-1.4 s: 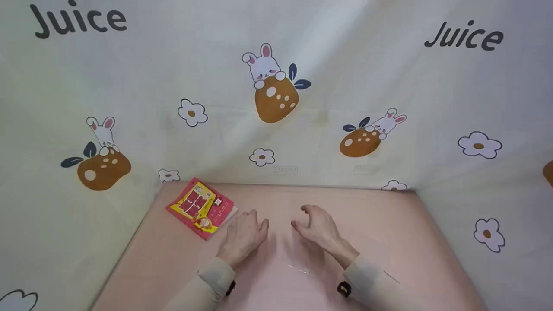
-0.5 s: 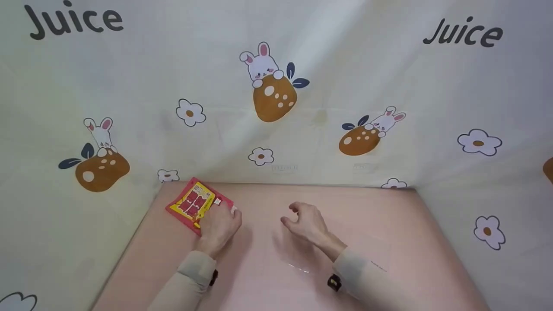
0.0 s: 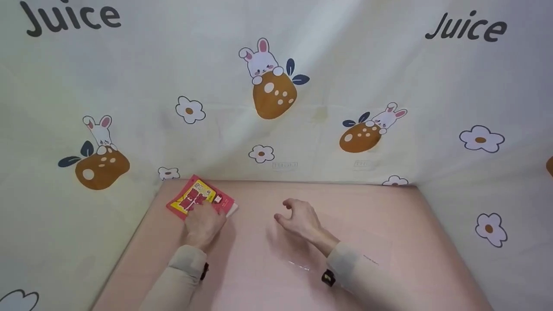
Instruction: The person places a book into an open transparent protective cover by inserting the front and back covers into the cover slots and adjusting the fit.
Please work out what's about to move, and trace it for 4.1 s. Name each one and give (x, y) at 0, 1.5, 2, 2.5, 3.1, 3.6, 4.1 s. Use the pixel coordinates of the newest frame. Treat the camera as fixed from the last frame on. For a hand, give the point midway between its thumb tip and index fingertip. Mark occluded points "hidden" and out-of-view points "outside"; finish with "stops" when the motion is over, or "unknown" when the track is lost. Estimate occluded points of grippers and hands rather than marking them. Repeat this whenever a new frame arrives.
pink and yellow paperback book: (201, 205) (201, 205) (202, 207) (203, 206) (203, 199) (209, 195) (215, 191)
left hand: (214, 217) (192, 212) (193, 213) (184, 202) (182, 202) unknown
right hand: (276, 212) (258, 213) (250, 214) (249, 211) (247, 209) stops

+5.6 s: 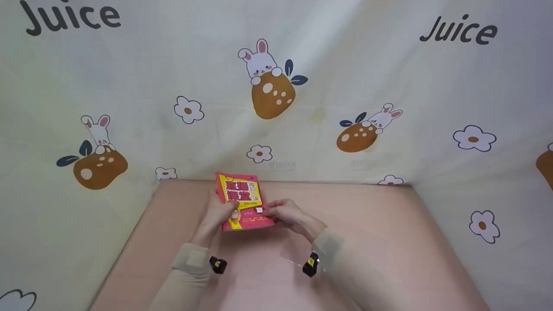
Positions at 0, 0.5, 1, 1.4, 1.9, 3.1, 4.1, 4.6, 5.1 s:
pink and yellow paperback book: (244, 201) (254, 201) (268, 203) (278, 205) (287, 207) (315, 217) (337, 227) (344, 241) (351, 251)
left hand: (226, 197) (237, 197) (252, 199) (261, 199) (272, 202) (300, 210) (318, 222) (324, 236) (330, 246)
right hand: (258, 213) (268, 210) (280, 207) (291, 207) (299, 207) (329, 207) (353, 219) (359, 232) (366, 243)

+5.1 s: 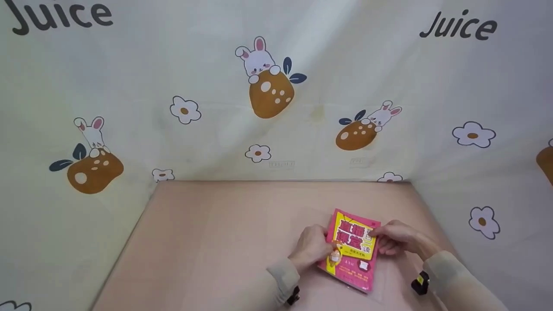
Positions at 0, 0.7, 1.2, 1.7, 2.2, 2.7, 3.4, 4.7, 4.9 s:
left hand: (331, 245) (336, 253) (333, 255) (344, 260) (355, 261) (364, 255) (360, 250) (336, 230) (331, 228)
right hand: (367, 241) (371, 247) (372, 246) (372, 236) (367, 229) (365, 218) (354, 209) (337, 209) (336, 209)

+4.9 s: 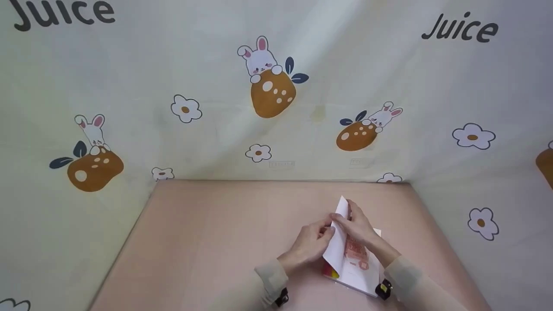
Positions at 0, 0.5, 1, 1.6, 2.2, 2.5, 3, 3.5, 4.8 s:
pink and yellow paperback book: (353, 254) (352, 254) (352, 254) (349, 253) (349, 254) (349, 253) (347, 252) (347, 252) (342, 251)
left hand: (331, 228) (307, 232) (306, 237) (307, 237) (303, 234) (302, 234) (304, 237) (302, 235) (306, 239)
right hand: (336, 210) (336, 213) (331, 217) (329, 222) (329, 225) (327, 224) (326, 223) (327, 222) (326, 235)

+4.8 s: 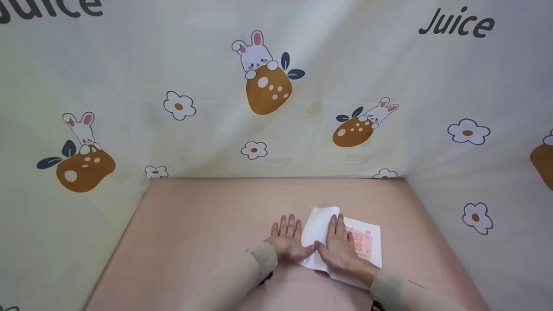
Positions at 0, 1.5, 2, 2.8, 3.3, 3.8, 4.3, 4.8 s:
left hand: (303, 236) (305, 238) (306, 239) (323, 245) (340, 255) (348, 270) (349, 268) (350, 261)
right hand: (323, 231) (312, 235) (325, 232) (355, 228) (365, 229) (366, 231) (366, 224) (370, 219)

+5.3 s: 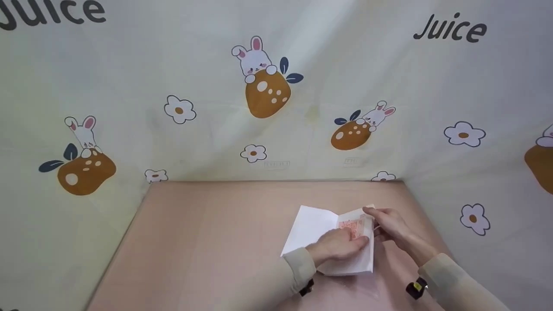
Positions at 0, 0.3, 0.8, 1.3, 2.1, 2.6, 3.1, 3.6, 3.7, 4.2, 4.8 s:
pink and yellow paperback book: (334, 241) (332, 238) (330, 238) (331, 237) (330, 238) (330, 238) (327, 237) (325, 237) (324, 237) (321, 237) (319, 237)
left hand: (356, 243) (359, 232) (351, 232) (347, 232) (333, 226) (320, 226) (310, 224) (297, 227) (296, 227) (288, 226) (288, 234)
right hand: (360, 216) (355, 214) (353, 214) (350, 219) (352, 233) (348, 233) (344, 231) (341, 227) (341, 227) (340, 232) (339, 231)

